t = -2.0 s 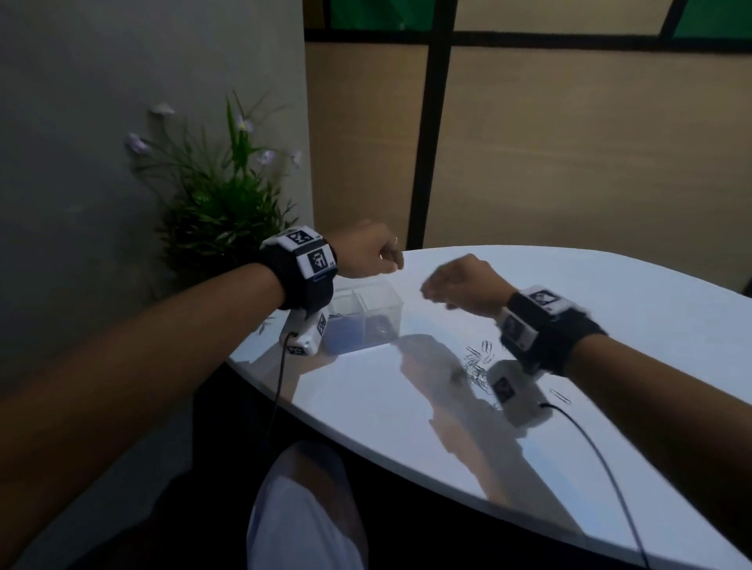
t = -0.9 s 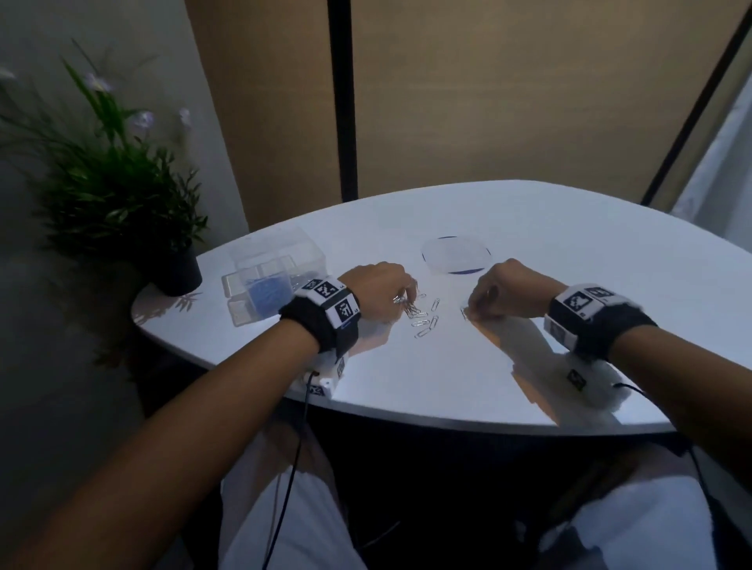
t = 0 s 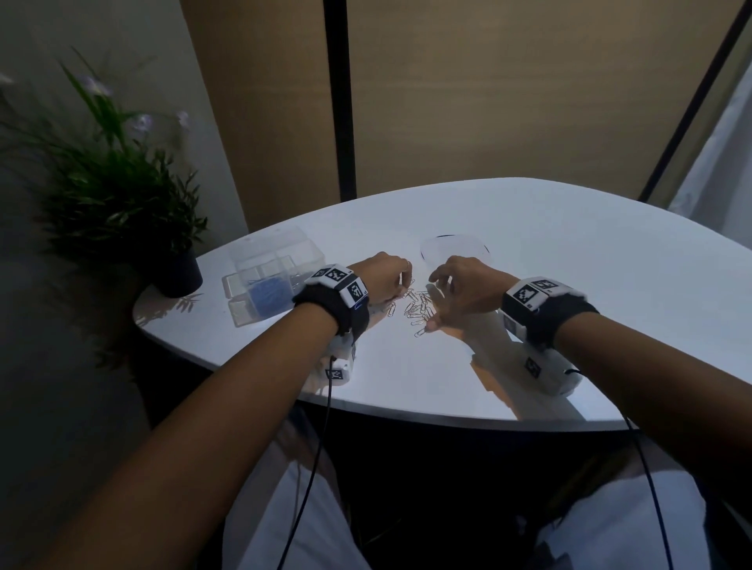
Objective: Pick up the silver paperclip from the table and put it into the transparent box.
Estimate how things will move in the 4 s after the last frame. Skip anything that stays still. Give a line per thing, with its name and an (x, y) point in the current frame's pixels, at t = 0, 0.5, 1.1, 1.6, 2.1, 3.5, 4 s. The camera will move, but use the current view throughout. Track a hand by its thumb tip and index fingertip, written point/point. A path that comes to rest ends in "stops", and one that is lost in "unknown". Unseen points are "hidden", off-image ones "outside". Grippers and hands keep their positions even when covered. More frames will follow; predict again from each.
pile of silver paperclips: (418, 309) (397, 305) (407, 306) (412, 311) (384, 310) stops
small bunch of silver paperclips: hidden hidden hidden (418, 294) (349, 223) hidden hidden
left hand: (403, 285)/(405, 285) (368, 313)/(370, 299) (399, 307)/(402, 301) (398, 296)/(401, 295) (298, 239)/(298, 242) (252, 256)/(251, 262) (260, 266)/(257, 259)
right hand: (426, 328)/(432, 286) (409, 319)/(398, 296) (426, 309)/(413, 304) (421, 299)/(429, 301) (354, 225)/(353, 226) (426, 288)/(419, 289) (365, 278)/(358, 278)

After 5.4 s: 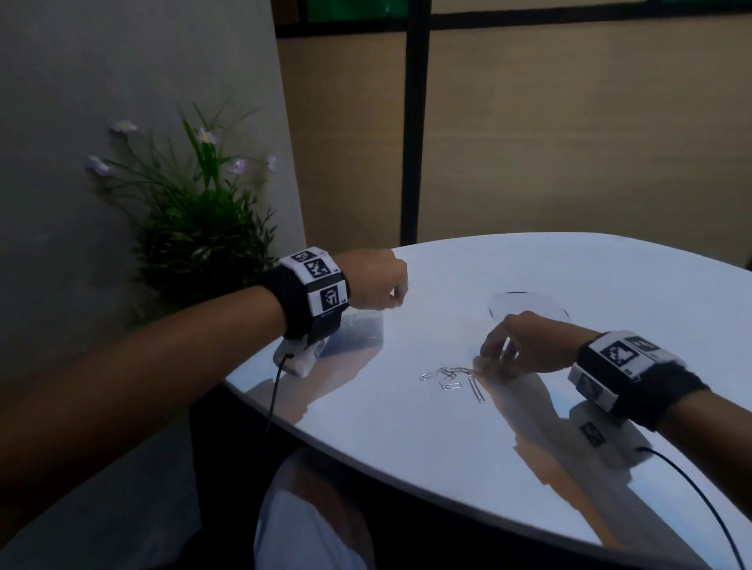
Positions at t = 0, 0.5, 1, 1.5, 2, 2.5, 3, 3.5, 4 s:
left hand: (393, 297)/(397, 303) (423, 367)/(435, 377) (405, 297)/(414, 296) (338, 275)/(355, 284) (408, 306)/(414, 302) (448, 382)/(447, 369) (444, 369)/(440, 371) (434, 360)/(436, 361) (356, 280)/(363, 286)
right hand: (498, 371)/(484, 363) (476, 381)/(495, 382) (470, 363)/(476, 363) (388, 287)/(390, 290) (448, 311)/(436, 319) (464, 378)/(470, 384) (463, 370)/(472, 374) (479, 358)/(453, 360) (461, 359)/(463, 376)

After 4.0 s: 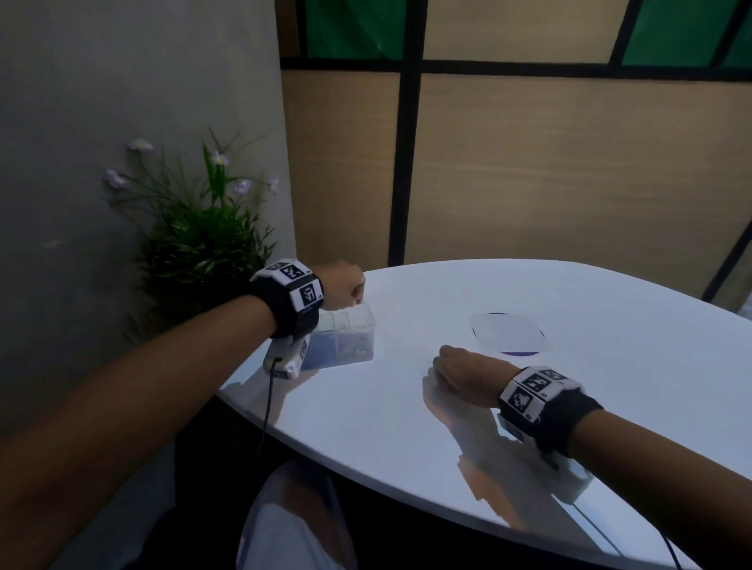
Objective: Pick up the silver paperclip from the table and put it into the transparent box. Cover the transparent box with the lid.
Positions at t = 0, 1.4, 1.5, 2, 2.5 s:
transparent box lid: (343, 310) (343, 310) (343, 310) (312, 293) (334, 319)
left hand: (350, 295)/(356, 302) (335, 330)/(288, 279) (332, 329)/(288, 279) (324, 337)/(292, 284) (317, 326)/(313, 324)
right hand: (446, 372)/(448, 388) (347, 331)/(340, 302) (355, 340)/(340, 320) (359, 335)/(337, 311) (359, 345)/(354, 314)

